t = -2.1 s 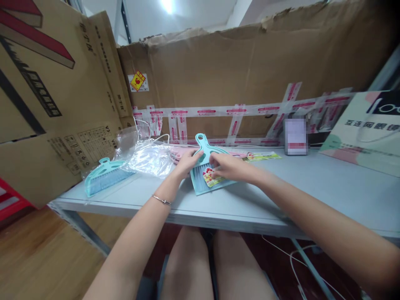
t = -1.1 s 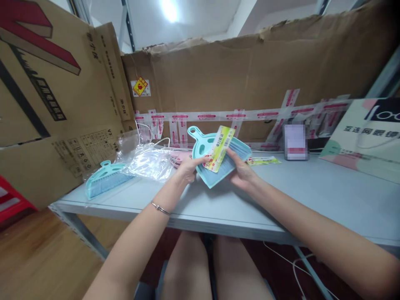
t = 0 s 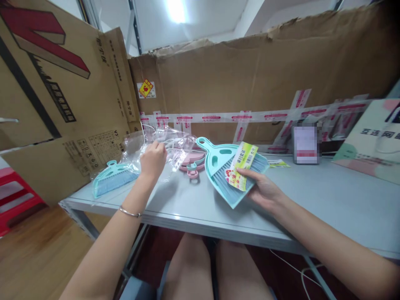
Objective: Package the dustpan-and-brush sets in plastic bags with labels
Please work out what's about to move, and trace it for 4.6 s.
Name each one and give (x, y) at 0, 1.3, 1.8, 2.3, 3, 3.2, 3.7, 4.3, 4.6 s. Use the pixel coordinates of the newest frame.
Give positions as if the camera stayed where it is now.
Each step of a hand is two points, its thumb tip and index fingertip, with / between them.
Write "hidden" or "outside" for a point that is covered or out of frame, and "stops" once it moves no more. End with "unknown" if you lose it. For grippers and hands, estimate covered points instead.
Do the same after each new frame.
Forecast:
teal dustpan and brush set: (228, 169) (219, 186) (219, 185) (216, 177) (218, 169) (218, 171) (216, 172) (218, 177) (216, 181)
yellow-green paper label: (241, 166) (231, 191) (232, 187) (230, 185) (228, 179) (227, 180) (222, 181) (219, 180) (221, 193)
clear plastic bag: (168, 150) (207, 162) (208, 163) (205, 156) (206, 158) (206, 159) (209, 161) (215, 165) (214, 170)
left hand: (163, 149)/(163, 151) (214, 169)/(214, 167) (220, 178)/(223, 176) (186, 161)/(183, 158) (216, 182)/(203, 168) (212, 180)/(201, 170) (209, 181)/(196, 172) (199, 180)/(192, 177) (201, 186)/(195, 178)
right hand: (234, 170)/(231, 162) (226, 183)/(223, 177) (229, 179)/(225, 176) (228, 177)/(225, 174) (229, 172)/(227, 170) (227, 174)/(227, 169) (227, 179)/(229, 173) (239, 179)/(236, 173) (236, 186)/(233, 186)

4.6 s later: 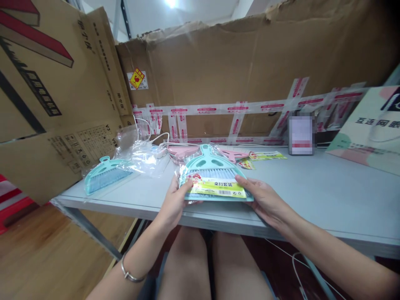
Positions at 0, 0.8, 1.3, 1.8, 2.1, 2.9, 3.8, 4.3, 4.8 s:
teal dustpan and brush set: (211, 174) (223, 190) (217, 185) (225, 189) (227, 194) (254, 209) (257, 203) (252, 201) (249, 200)
yellow-green paper label: (216, 187) (217, 191) (214, 186) (225, 186) (227, 190) (255, 210) (260, 205) (253, 204) (248, 205)
clear plastic bag: (209, 163) (221, 174) (217, 174) (226, 178) (228, 185) (259, 219) (264, 211) (256, 203) (252, 200)
left hand: (196, 180)/(190, 172) (198, 185)/(197, 178) (195, 181)/(191, 174) (201, 180)/(197, 181) (205, 203)/(201, 181) (229, 216)/(206, 203) (236, 227)/(243, 222) (232, 210)/(236, 205) (214, 205)/(217, 198)

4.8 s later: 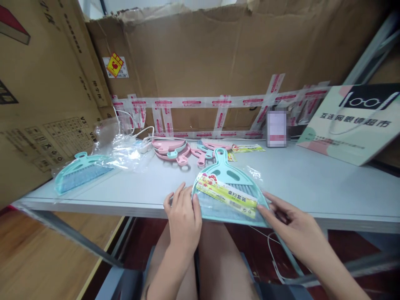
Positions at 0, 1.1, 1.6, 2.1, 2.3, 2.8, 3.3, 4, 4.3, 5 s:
teal dustpan and brush set: (227, 190) hidden hidden (327, 162) stops
yellow-green paper label: (227, 195) hidden hidden (327, 161) stops
clear plastic bag: (230, 190) hidden hidden (326, 165) stops
pink dustpan: (169, 146) (169, 146) (171, 145) (197, 160) (211, 185) (205, 157) (201, 165) (199, 165) (201, 166) (203, 168)
pink brush with white bristles: (217, 145) (217, 145) (217, 145) (217, 145) (217, 145) (217, 145) (217, 146) (200, 161) (200, 161) (203, 163)
left hand: (195, 198)/(198, 190) (176, 166)/(178, 161) (166, 149)/(162, 153) (155, 133)/(155, 131) (179, 132)/(176, 131) (196, 149)/(199, 146) (190, 157)/(197, 144) (198, 147)/(199, 145) (198, 148)/(198, 152) (198, 149)/(197, 154)

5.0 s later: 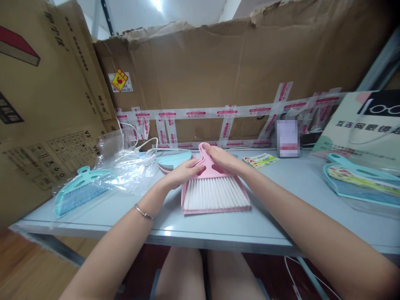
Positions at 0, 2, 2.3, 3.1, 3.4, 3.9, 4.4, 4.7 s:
pink dustpan: (212, 184) (211, 182) (210, 182) (208, 164) (211, 158) (211, 168) (210, 170) (211, 174)
pink brush with white bristles: (212, 180) (211, 179) (210, 178) (205, 158) (208, 152) (208, 164) (207, 166) (209, 169)
yellow-green paper label: (261, 160) (245, 176) (250, 173) (213, 167) (217, 160) (217, 169) (218, 170) (219, 173)
clear plastic bag: (133, 171) (133, 171) (133, 171) (133, 171) (133, 171) (136, 164) (122, 152) (175, 145)
left hand: (207, 165)/(205, 171) (205, 166)/(207, 169) (204, 164)/(206, 167) (207, 167)/(202, 151) (208, 161)/(200, 147) (135, 173)/(130, 168) (132, 161)/(133, 160) (168, 148)/(170, 147)
right hand: (204, 144)/(204, 156) (236, 174)/(241, 169) (246, 168)/(249, 163) (215, 165)/(230, 148) (220, 156)/(224, 151) (216, 165)/(215, 161) stops

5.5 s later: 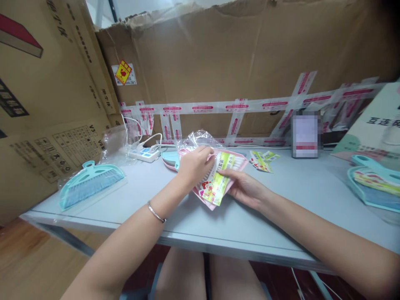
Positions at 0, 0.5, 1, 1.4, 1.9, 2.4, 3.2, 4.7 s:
pink dustpan: (214, 176) (212, 181) (226, 162) (228, 161) (235, 156) (216, 159) (226, 204) (249, 217)
pink brush with white bristles: (211, 172) (209, 179) (223, 157) (223, 154) (230, 150) (214, 153) (223, 196) (246, 208)
yellow-green paper label: (219, 179) (222, 185) (233, 168) (237, 167) (243, 164) (220, 160) (225, 211) (248, 225)
clear plastic bag: (200, 146) (200, 149) (215, 137) (217, 137) (227, 140) (217, 145) (228, 197) (256, 219)
left hand: (213, 157)/(213, 156) (216, 160)/(216, 163) (211, 153)/(210, 145) (200, 146)/(212, 150) (226, 161)/(225, 156) (211, 167)/(208, 156) (207, 210)/(205, 187) (200, 250)/(213, 249)
right hand: (218, 171)/(213, 163) (219, 171)/(215, 167) (233, 158)/(233, 153) (236, 157)/(237, 151) (245, 155)/(247, 150) (237, 154)/(233, 159) (259, 222)/(248, 209) unknown

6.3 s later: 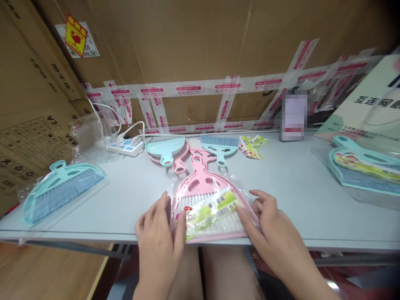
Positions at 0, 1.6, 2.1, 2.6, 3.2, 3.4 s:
pink dustpan: (209, 205) hidden hidden (375, 155) stops
pink brush with white bristles: (206, 197) hidden hidden (371, 151) stops
yellow-green paper label: (211, 213) hidden hidden (377, 172) stops
clear plastic bag: (212, 204) hidden hidden (373, 161) stops
teal dustpan: (166, 148) (164, 147) (161, 146) (184, 159) (202, 155) (199, 163)
left hand: (181, 216)/(170, 194) (170, 165)/(164, 166) (159, 152)/(146, 158) (137, 135)/(136, 119) (187, 151)/(189, 144) (187, 156)/(189, 149)

